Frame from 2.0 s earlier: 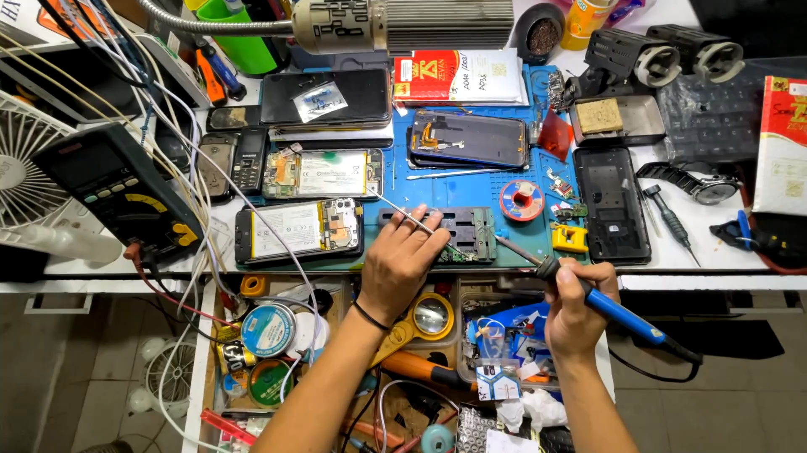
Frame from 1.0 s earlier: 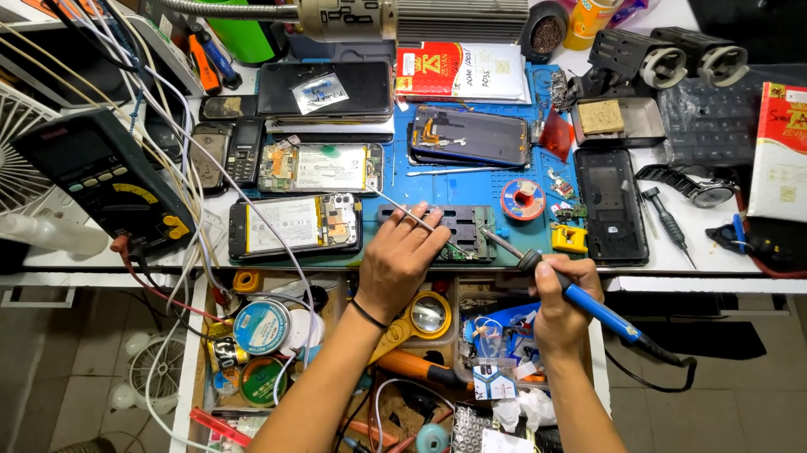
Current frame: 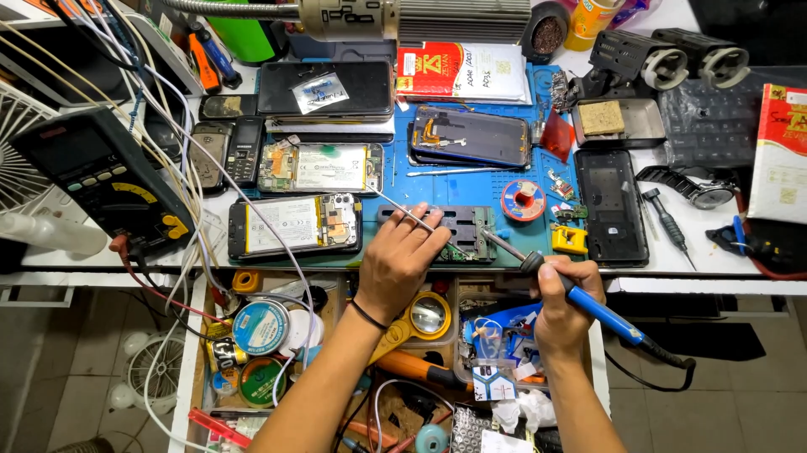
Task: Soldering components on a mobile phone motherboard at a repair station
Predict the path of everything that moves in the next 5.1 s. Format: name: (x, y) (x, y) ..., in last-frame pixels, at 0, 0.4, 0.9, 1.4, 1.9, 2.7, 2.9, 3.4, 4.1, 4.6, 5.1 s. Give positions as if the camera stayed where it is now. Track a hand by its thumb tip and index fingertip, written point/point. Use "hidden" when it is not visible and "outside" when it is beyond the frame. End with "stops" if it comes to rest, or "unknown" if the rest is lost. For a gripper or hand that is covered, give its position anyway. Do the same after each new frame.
blue-handled soldering iron: (572, 292) (573, 292) (605, 295) (629, 307) (619, 304) (615, 294) (608, 284) (622, 279) (653, 286) (621, 301) (591, 326)
right hand: (545, 262)/(550, 271) (545, 263)/(550, 271) (592, 277)/(596, 284) (613, 302)/(625, 299) (604, 305)/(619, 297) (614, 281)/(612, 275) (630, 277)/(613, 272) (625, 294)/(638, 275) (654, 295)/(666, 286) (609, 297)/(626, 289) (557, 307)/(573, 304)

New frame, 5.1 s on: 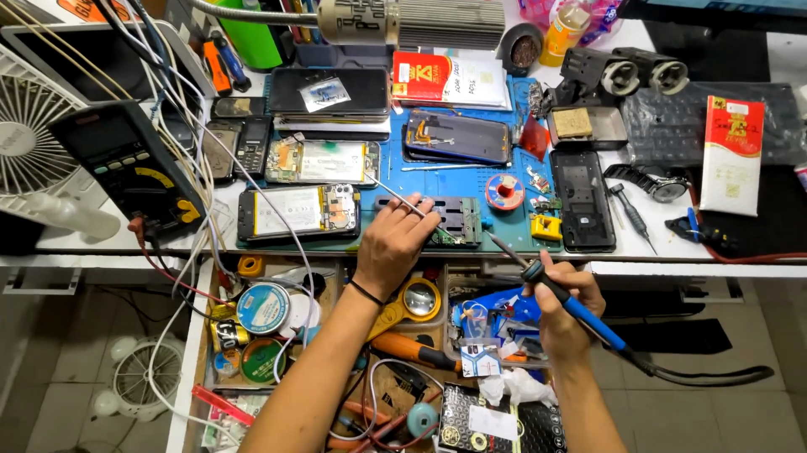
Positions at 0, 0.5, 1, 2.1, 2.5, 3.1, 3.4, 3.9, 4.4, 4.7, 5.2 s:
blue-handled soldering iron: (566, 301) (546, 305) (544, 307) (560, 299) stops
thin metal tweezers: (415, 209) (415, 211) (416, 211) (166, 165) (14, 136) (15, 135) (18, 133) (25, 132) (50, 133) (62, 133) (215, 168)
left hand: (432, 223)/(439, 216) (431, 224)/(439, 217) (431, 222)/(439, 217) (248, 186)/(252, 168) (12, 149)/(16, 129) (12, 146)/(16, 129) (15, 145)/(19, 129) (24, 142)/(29, 130) (49, 146)/(53, 134) (60, 144)/(66, 134) (209, 164)/(212, 154)
right hand: (536, 285)/(550, 282) (512, 290)/(523, 286) (509, 291)/(519, 286) (534, 281)/(543, 279) (535, 288)/(543, 287) stops

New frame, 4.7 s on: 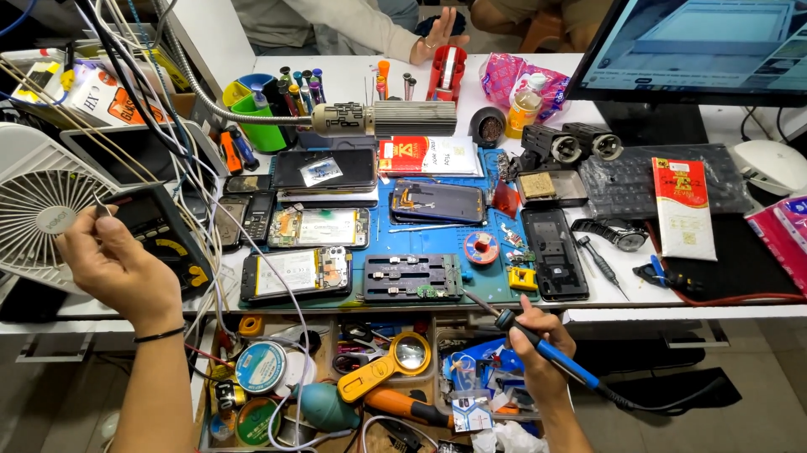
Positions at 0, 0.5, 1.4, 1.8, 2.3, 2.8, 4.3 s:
thin metal tweezers: (102, 211) (223, 234) (394, 267) (401, 273) (399, 273) (395, 272) (381, 262)
left hand: (100, 220)/(105, 212) (218, 231)/(222, 223) (398, 277)/(414, 271) (402, 278)/(417, 274) (396, 278)/(409, 270) (395, 278)/(413, 272) (404, 278)/(423, 277)

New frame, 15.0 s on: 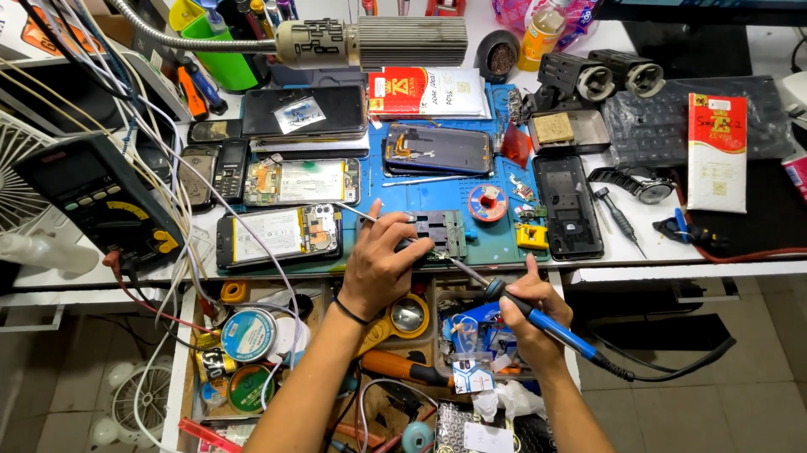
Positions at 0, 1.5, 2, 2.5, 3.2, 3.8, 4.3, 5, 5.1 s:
blue-handled soldering iron: (532, 315) (528, 314) (529, 314) (528, 313) (527, 313) (528, 313) (528, 314) (549, 306) (548, 304)
right hand: (504, 298)/(510, 300) (495, 296)/(503, 294) (496, 296)/(503, 294) (495, 296)/(504, 293) (495, 294)/(503, 293) (496, 295)/(503, 294) (496, 296)/(503, 295) (522, 284)/(528, 287) (522, 280)/(530, 284)

